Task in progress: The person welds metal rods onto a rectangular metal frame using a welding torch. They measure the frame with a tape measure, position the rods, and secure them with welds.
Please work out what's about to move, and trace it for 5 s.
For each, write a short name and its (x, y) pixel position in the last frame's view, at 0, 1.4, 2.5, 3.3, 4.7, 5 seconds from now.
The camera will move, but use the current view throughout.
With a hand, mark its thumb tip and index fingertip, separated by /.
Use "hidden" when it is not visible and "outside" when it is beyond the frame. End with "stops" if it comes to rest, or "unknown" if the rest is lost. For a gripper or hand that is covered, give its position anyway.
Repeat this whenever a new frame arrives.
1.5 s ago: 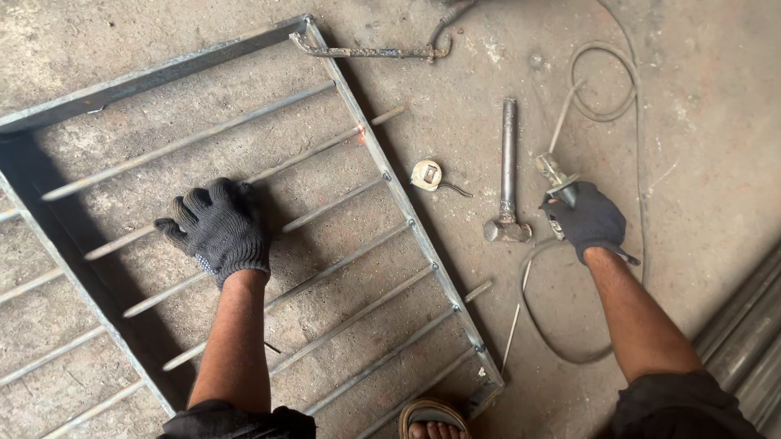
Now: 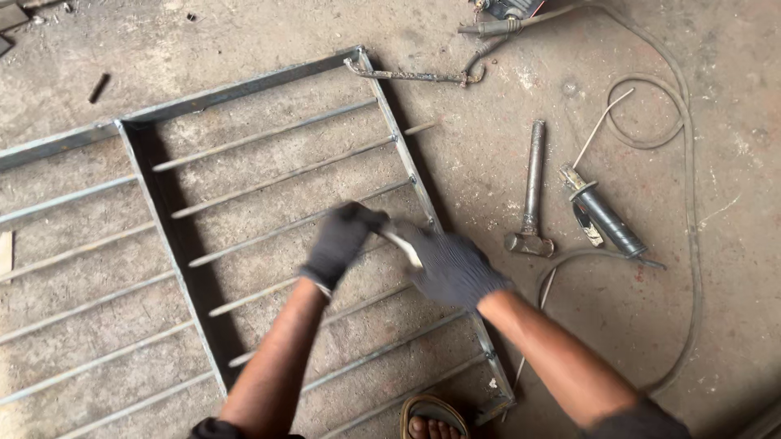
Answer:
tape measure: (409, 249) (459, 306) (469, 313) (471, 317) (455, 319) (455, 320)
left hand: (383, 214)/(382, 223) (303, 135)/(292, 144) stops
right hand: (412, 272)/(402, 221) (438, 297)/(443, 277) (447, 305)/(454, 285) (448, 310)/(453, 292) (434, 310)/(444, 293) (434, 311)/(443, 292)

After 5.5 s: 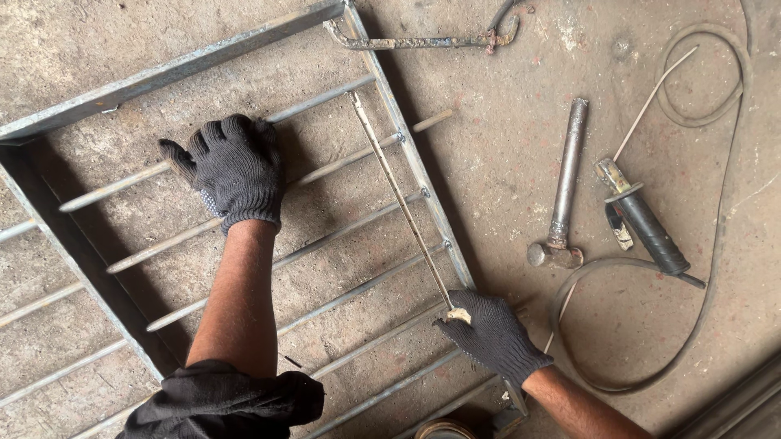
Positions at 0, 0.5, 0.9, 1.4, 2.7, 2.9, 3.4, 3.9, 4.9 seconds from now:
tape measure: (459, 316) (459, 314) (459, 314) (461, 314) (463, 313) (460, 312) (447, 282) (415, 266) (418, 265)
right hand: (440, 327)/(450, 301) (440, 325)/(450, 302) (441, 325)/(450, 303) (440, 325)/(449, 300) (443, 324)/(452, 297) (442, 323)/(450, 297) (427, 292)/(437, 270) (393, 274)/(405, 261) (396, 274)/(404, 251)

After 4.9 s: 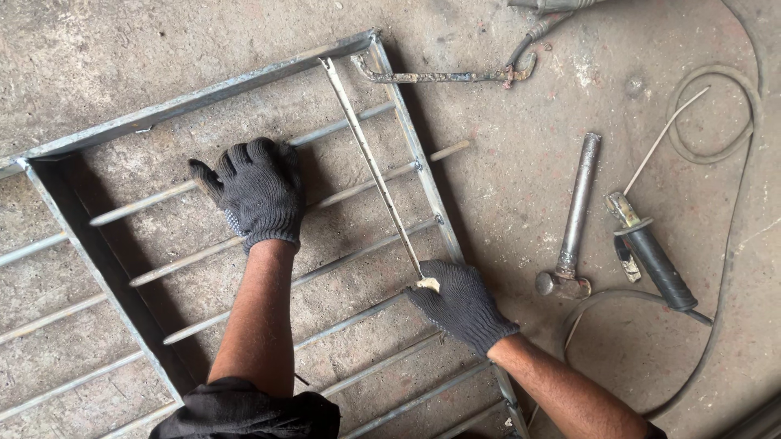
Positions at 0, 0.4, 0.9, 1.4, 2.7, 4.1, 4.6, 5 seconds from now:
tape measure: (428, 285) (459, 306) (451, 277) (428, 242) (412, 214) (420, 246) stops
right hand: (407, 293)/(415, 271) (436, 311)/(443, 286) (427, 278)/(436, 258) (402, 249)/(417, 244) (380, 221)/(407, 224) (398, 255)/(410, 240) (401, 256)/(413, 250) (400, 254)/(415, 250)

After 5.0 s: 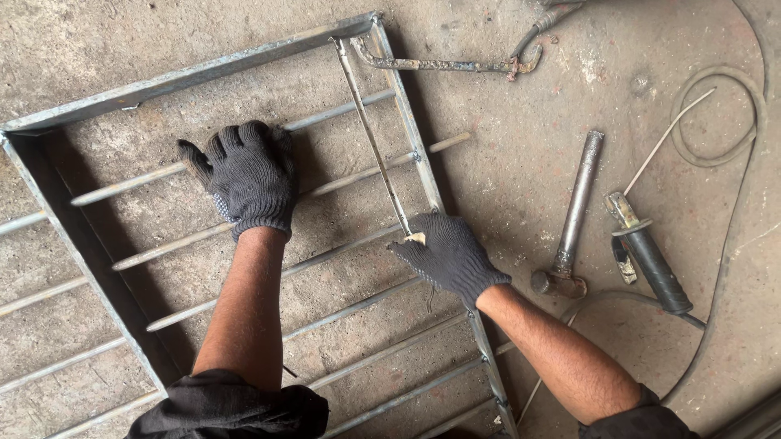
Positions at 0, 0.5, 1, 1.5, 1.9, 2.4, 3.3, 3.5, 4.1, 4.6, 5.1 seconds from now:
welding electrode holder: (647, 251) (647, 251) (647, 251) (647, 251) (647, 251) (641, 248) (515, 330) (517, 329) (520, 322) stops
tape measure: (416, 239) (436, 308) (432, 302) (435, 303) (519, 307) (517, 294) stops
right hand: (394, 247)/(410, 243) (413, 316)/(424, 307) (408, 308)/(421, 305) (413, 312)/(427, 309) (506, 303)/(512, 282) (619, 254)/(653, 251) (509, 346)/(524, 287) (510, 344)/(524, 288) stops

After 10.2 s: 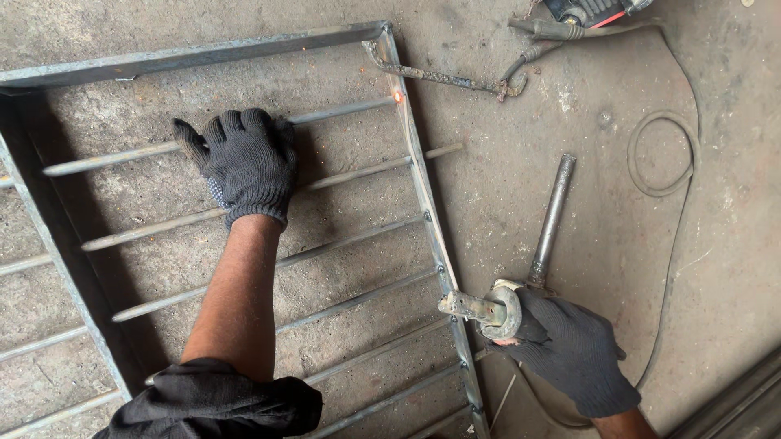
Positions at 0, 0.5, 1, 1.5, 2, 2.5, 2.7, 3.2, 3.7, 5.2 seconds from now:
welding electrode holder: (505, 315) (557, 271) (593, 277) (595, 272) (606, 301) (606, 301) (606, 301) (606, 301) (599, 283) (485, 295)
tape measure: (505, 284) (505, 284) (505, 284) (505, 284) (505, 284) (505, 284) (512, 282) (397, 355) (381, 356) (339, 330)
left hand: (285, 121)/(265, 126) (284, 119)/(265, 127) (307, 142)/(267, 96) (240, 342)/(223, 302) outside (187, 402)/(179, 382) (349, 379)/(345, 358) (383, 331)/(397, 322) (400, 358)/(405, 343) (331, 306)/(341, 307)
right hand: (497, 340)/(513, 284) (542, 290)/(566, 268) (578, 287)/(608, 273) (551, 284)/(622, 253) (471, 315)/(556, 267) (491, 337)/(529, 279) (489, 325)/(504, 273) (436, 377)/(446, 333) (571, 279)/(612, 262) (464, 320)/(482, 267)

